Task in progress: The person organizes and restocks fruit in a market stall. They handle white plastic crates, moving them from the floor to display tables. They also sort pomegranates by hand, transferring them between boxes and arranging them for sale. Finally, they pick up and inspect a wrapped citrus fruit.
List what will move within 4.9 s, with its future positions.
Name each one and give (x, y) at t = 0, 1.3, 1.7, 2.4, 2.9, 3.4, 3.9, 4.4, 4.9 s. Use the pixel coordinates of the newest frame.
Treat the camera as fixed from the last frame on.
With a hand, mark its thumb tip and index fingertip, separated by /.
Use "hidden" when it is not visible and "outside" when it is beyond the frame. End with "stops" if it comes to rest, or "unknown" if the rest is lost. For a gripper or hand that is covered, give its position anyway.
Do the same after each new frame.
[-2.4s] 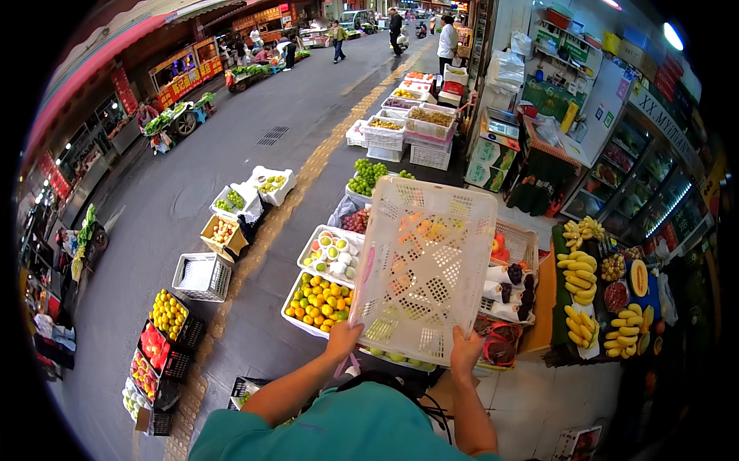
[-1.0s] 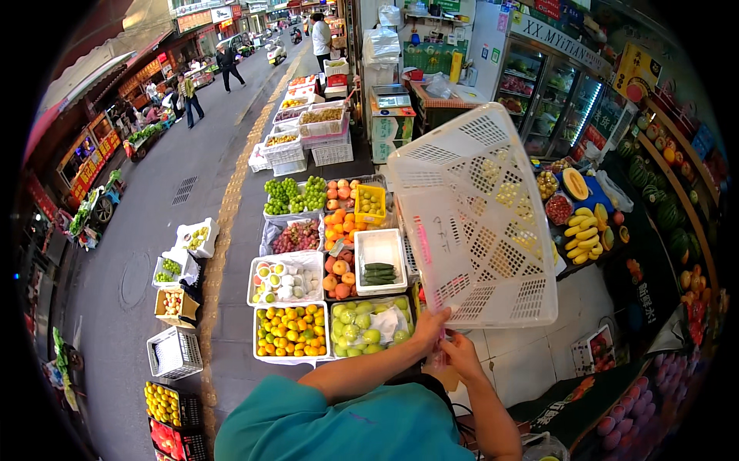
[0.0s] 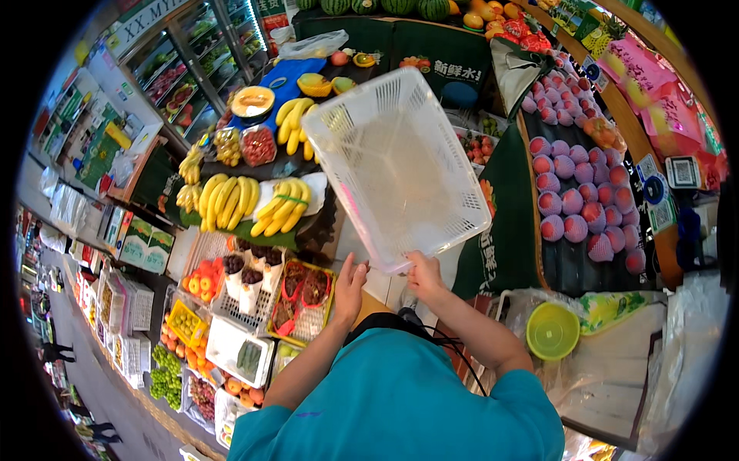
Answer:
white perforated plastic basket: (396, 167) (468, 139) (455, 155) (442, 191) (450, 184) stops
white wrapping paper sheet: hidden hidden hidden (486, 108) (486, 108) (487, 116) (487, 118) (497, 119) (505, 110)
left hand: (361, 267)/(356, 256) (410, 84)/(408, 88) (421, 82)/(419, 83) (467, 110)/(471, 112) (458, 107)/(461, 109) (489, 117)/(490, 115) (492, 119)/(492, 118) (496, 115)/(494, 112) (508, 102)/(507, 102)
right hand: (409, 254)/(413, 262) (462, 150)/(461, 152) (435, 153)/(433, 151) (419, 182)/(416, 180) (447, 168)/(445, 173) (447, 138)/(446, 139) stops

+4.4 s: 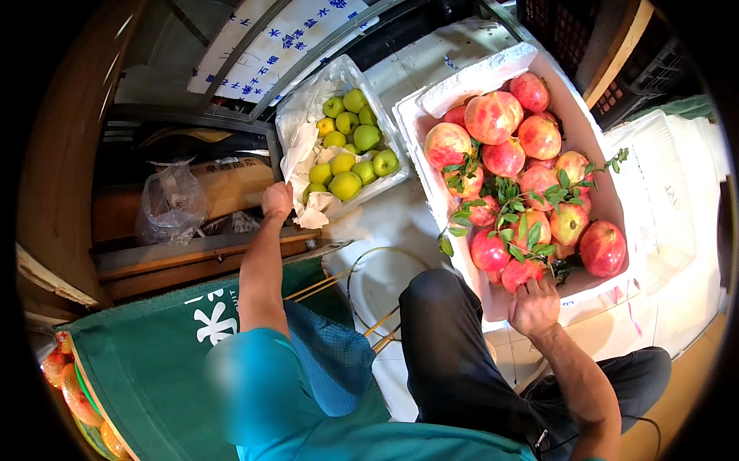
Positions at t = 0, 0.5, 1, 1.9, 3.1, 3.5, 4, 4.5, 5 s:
white wrapping paper sheet: (300, 173) (264, 161) (437, 117) (670, 201) (654, 200) hidden hidden hidden hidden
gray-brown cardboard sheet: hidden hidden hidden hidden hidden (662, 166) (633, 198) (644, 199) (644, 199)
left hand: (291, 182)/(285, 190) (231, 158)/(232, 166) (363, 125)/(401, 123) (525, 309)/(514, 294) (527, 311)/(516, 297) (524, 309)/(514, 294) (516, 317)/(506, 302) (526, 314)/(518, 297) (529, 311)/(521, 297)
right hand: (517, 296)/(522, 292) (518, 295)/(524, 295) (535, 265)/(516, 255) (682, 192)/(680, 200) unknown

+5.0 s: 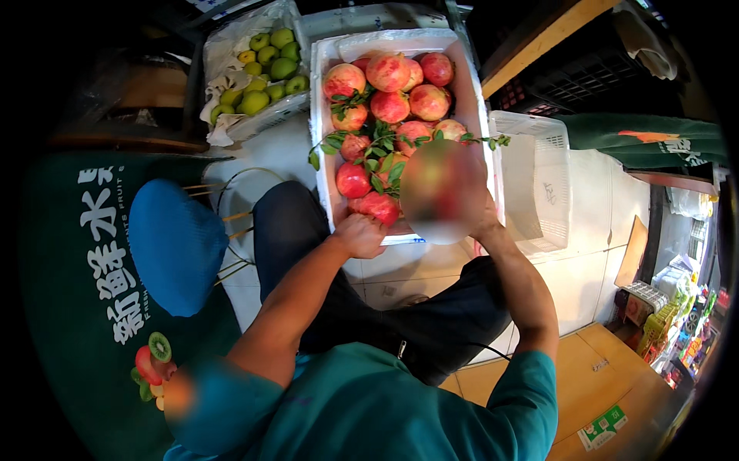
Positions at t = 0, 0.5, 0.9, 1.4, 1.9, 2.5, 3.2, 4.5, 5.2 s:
bright red pomegranate: (353, 180) (353, 180) (355, 172) (356, 144) (473, 115) (507, 216) (507, 192) stops
orange-red pomegranate: (428, 101) (428, 101) (428, 101) (428, 101) (428, 101) (428, 101) (428, 96) (529, 192) (529, 192)
large pink and cream pomegranate: (388, 71) (388, 71) (388, 71) (388, 71) (388, 71) (388, 71) (388, 71) (397, 65) (465, 106)
left hand: (382, 246)/(377, 232) (377, 227)/(374, 221) (337, 169)/(314, 147) (334, 173)/(312, 149) (327, 170)/(307, 149) (333, 172)/(312, 148) (331, 172)/(310, 149) (335, 175)/(314, 151) (327, 172)/(307, 149)
right hand: (446, 214)/(448, 177) (370, 196)/(371, 174) (358, 189)/(350, 169) (348, 168)/(364, 130) (501, 109)/(463, 95) (508, 203)/(517, 204) (416, 100)/(443, 84) (384, 65)/(411, 58) (444, 130)/(469, 85)

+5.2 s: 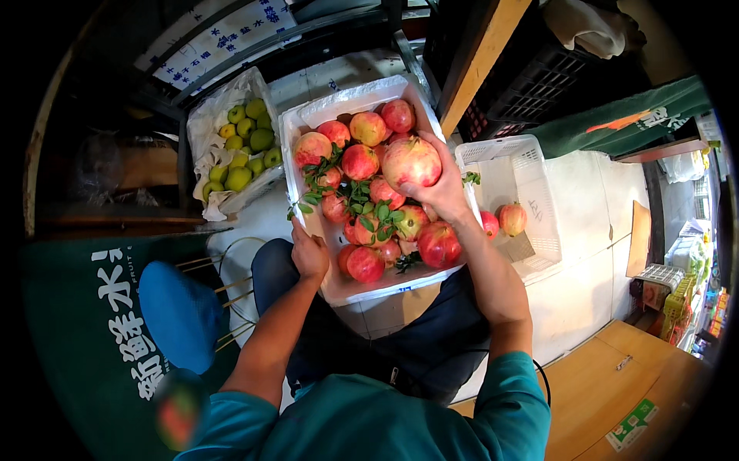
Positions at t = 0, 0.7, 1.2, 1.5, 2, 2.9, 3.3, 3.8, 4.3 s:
large pink and cream pomegranate: (411, 164) (336, 231) (334, 218) stops
pinkish-red pomegranate: (397, 115) (397, 115) (397, 115) (397, 115) (397, 115) (400, 114) (403, 114) (455, 145) (498, 203)
right hand: (401, 188)/(420, 135) (337, 252)/(332, 213) (329, 227)/(327, 204) (394, 140)/(404, 136) (393, 154)/(415, 133) (390, 103)/(417, 127) (396, 108)/(424, 132) (480, 141)/(455, 135) (499, 196)/(514, 192)

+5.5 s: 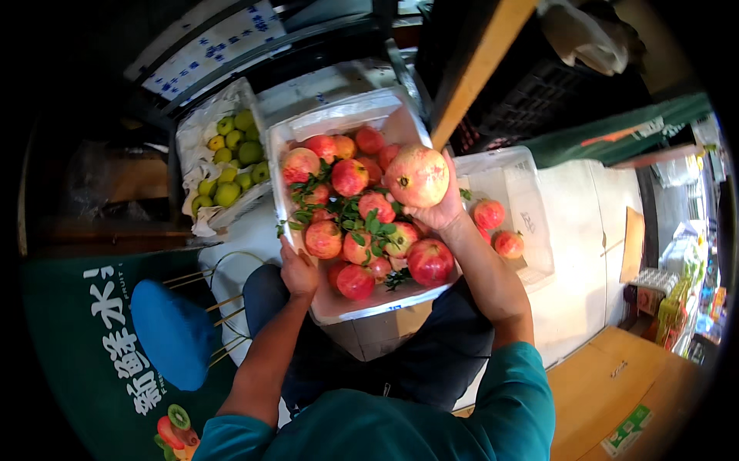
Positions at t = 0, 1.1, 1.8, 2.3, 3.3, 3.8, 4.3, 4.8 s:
yellow-pink pomegranate: (417, 176) (462, 192) stops
large red and peach pomegranate: (300, 165) (300, 165) (292, 166) (306, 166) (334, 206) stops
mottled red pomegranate: (389, 159) (389, 159) (389, 159) (389, 159) (389, 159) (392, 159) (375, 146) (472, 170)
right hand: (448, 151)/(402, 154) (470, 182)/(467, 192) (292, 186)/(294, 148) (332, 145)/(309, 152) (357, 165)/(366, 166) (393, 165)/(385, 149) (384, 159)/(382, 127) (505, 162)/(464, 153)

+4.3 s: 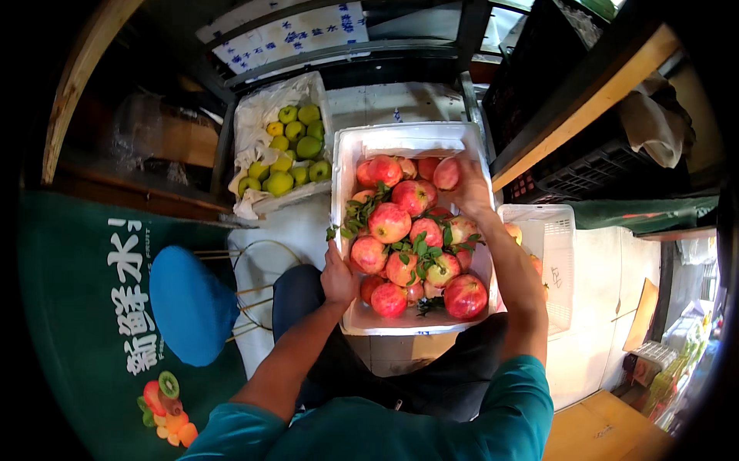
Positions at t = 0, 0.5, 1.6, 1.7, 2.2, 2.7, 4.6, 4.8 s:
mottled red pomegranate: (448, 174) (537, 226) (537, 245) stops
large dark red pomegranate: (464, 296) (464, 296) (464, 296) (464, 296) (465, 297) (461, 294) hidden (517, 310)
right hand: (452, 189)/(458, 158) (562, 224)/(529, 205) (481, 212)/(482, 202) (441, 227)/(443, 216) (459, 311)/(464, 273) (460, 292)/(467, 265) (470, 270)/(482, 260) (436, 285)/(450, 253)

